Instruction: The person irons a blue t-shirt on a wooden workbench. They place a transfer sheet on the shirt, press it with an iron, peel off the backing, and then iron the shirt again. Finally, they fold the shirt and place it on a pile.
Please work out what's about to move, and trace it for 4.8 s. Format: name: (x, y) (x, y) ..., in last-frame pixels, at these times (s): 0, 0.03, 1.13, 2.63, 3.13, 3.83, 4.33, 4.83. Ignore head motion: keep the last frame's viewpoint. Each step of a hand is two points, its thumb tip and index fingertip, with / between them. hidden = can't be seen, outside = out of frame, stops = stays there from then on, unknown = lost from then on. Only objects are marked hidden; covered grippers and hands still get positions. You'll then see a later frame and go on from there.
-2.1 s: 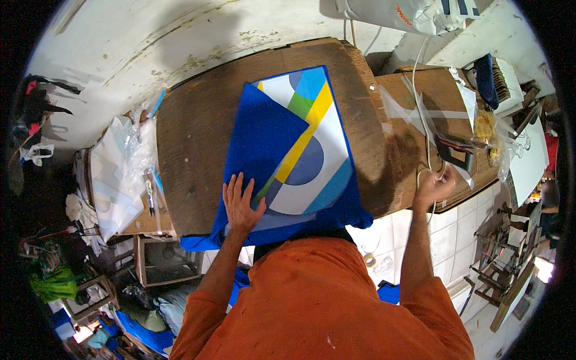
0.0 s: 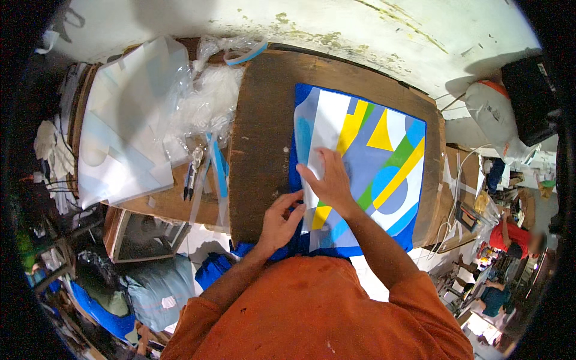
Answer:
blue t-shirt: (351, 175) (350, 175) (342, 184) (346, 169) stops
transfer sheet with colorful geometric print: (358, 169) (358, 169) (344, 171) (348, 165) stops
left hand: (301, 206)/(299, 194) (304, 207)/(304, 195) (264, 236)/(258, 239) (293, 158)/(292, 143) (289, 158)/(290, 140) (295, 200)/(289, 183) (298, 206)/(292, 190) (310, 206)/(299, 186)
right hand: (300, 171)/(315, 149) (302, 176)/(315, 156) (359, 200)/(378, 180) (303, 150)/(303, 122) (294, 150)/(297, 119) (290, 161)/(296, 119) (292, 161)/(297, 116) unknown

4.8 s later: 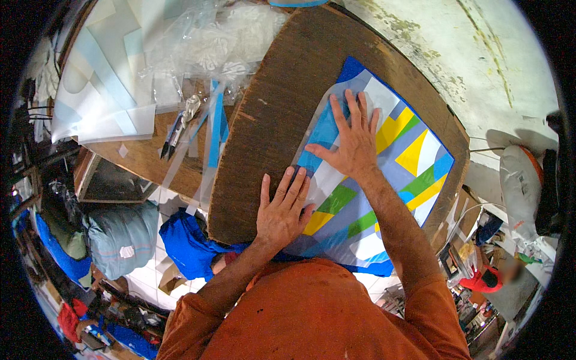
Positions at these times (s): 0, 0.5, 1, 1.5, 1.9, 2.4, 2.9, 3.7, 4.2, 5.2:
left hand: (311, 206)/(307, 179) (309, 205)/(304, 179) (306, 205)/(293, 178) (311, 205)/(308, 193) (294, 177)/(290, 171) (290, 169)/(283, 166) (293, 166)/(289, 161) (291, 161)/(284, 159) (294, 181)/(292, 164) (283, 180)/(284, 166)

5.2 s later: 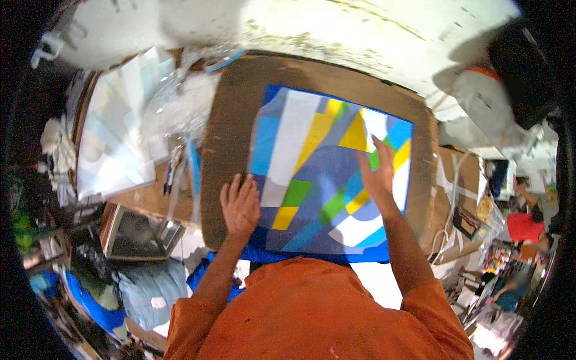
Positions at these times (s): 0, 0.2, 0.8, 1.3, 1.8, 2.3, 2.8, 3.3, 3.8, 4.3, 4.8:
corded clothes iron: (467, 221) (467, 221) (470, 228) (339, 201) (277, 149) (275, 155) (274, 161) (269, 178) (270, 185) stops
left hand: (255, 194)/(253, 183) (246, 190)/(246, 179) (240, 187)/(240, 177) (253, 189)/(252, 176) (265, 197)/(263, 181) (266, 197)/(263, 182) (262, 196)/(259, 179) (257, 194)/(256, 179) (257, 201)/(255, 185) stops
right hand: (360, 155)/(373, 138) (438, 212)/(444, 213) (477, 215)/(479, 219) (337, 178)/(342, 160) (276, 128)/(285, 119) (276, 132)/(286, 123) (272, 138)/(283, 128) (263, 155)/(275, 144) (267, 164)/(276, 152) (271, 168)/(280, 156) (272, 170)/(281, 157)

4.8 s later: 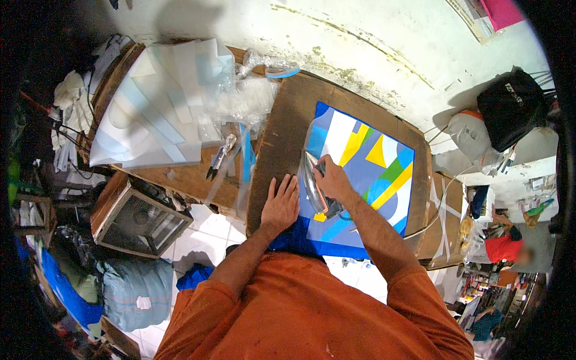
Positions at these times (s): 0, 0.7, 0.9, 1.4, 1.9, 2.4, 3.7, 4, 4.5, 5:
corded clothes iron: (316, 184) (316, 185) (317, 185) (329, 181) (315, 186) (315, 180) (316, 165) (316, 165) (322, 145) (324, 151)
right hand: (314, 171)/(322, 162) (314, 170)/(322, 162) (315, 170)/(322, 162) (327, 167)/(332, 162) (313, 171)/(320, 163) (316, 162)/(323, 158) (315, 145)/(327, 144) (314, 144)/(325, 143) (322, 126)/(334, 126) (325, 130)/(336, 130)

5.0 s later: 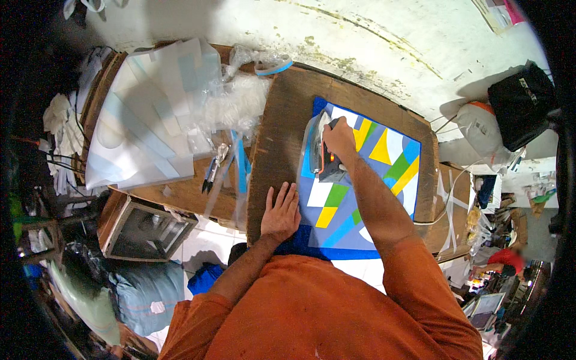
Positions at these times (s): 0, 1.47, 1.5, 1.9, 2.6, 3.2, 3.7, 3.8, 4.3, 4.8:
corded clothes iron: (324, 149) (318, 150) (318, 149) (314, 173) (358, 233) (473, 234) (471, 225) (471, 224) (473, 232) (473, 232)
left hand: (297, 210)/(295, 193) (299, 210)/(296, 192) (299, 209)/(296, 192) (299, 207)/(295, 191) (291, 202)/(290, 187) (267, 196)/(258, 181) (276, 258)/(256, 257) (279, 264)/(260, 263) (284, 262)/(276, 259) (285, 234)/(286, 235)
right hand: (324, 127)/(337, 126) (319, 128)/(332, 126) (318, 125)/(331, 124) (313, 147)/(327, 142) (347, 203)/(358, 200) (465, 229)/(465, 230) (464, 221)/(462, 224) (462, 220)/(461, 224) (457, 232)/(463, 234) (431, 243)/(432, 239)

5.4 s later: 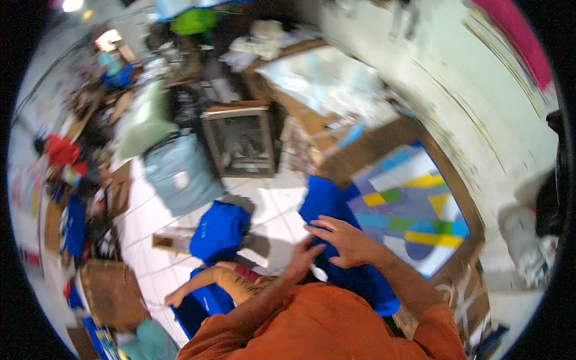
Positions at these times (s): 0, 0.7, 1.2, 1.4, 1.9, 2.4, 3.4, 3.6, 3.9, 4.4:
blue t-shirt: (387, 220) (403, 222) (441, 186) (443, 147) (427, 82) (423, 147) (381, 224) (394, 216) (392, 220) (390, 220)
transfer sheet with colorful geometric print: (407, 209) (439, 226) (428, 216) (422, 209) (373, 165) (341, 209) (375, 239) (377, 241) (369, 239) (369, 239)
left hand: (322, 245)/(324, 237) (377, 241)/(379, 225) (365, 163)/(362, 162) (335, 94)/(331, 99) outside outside (359, 117)/(357, 116) (394, 134)/(388, 131) (395, 170)/(401, 160) (375, 158)/(381, 146)
right hand: (329, 257)/(311, 229) (439, 181)/(442, 175) unknown

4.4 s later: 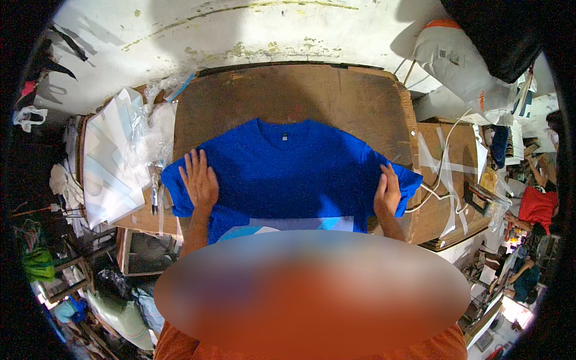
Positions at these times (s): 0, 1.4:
transfer sheet with colorful geometric print: (290, 226) (304, 229)
left hand: (209, 168)/(200, 151) (163, 186)/(157, 175)
right hand: (380, 175)/(382, 163) (347, 239)/(361, 231)

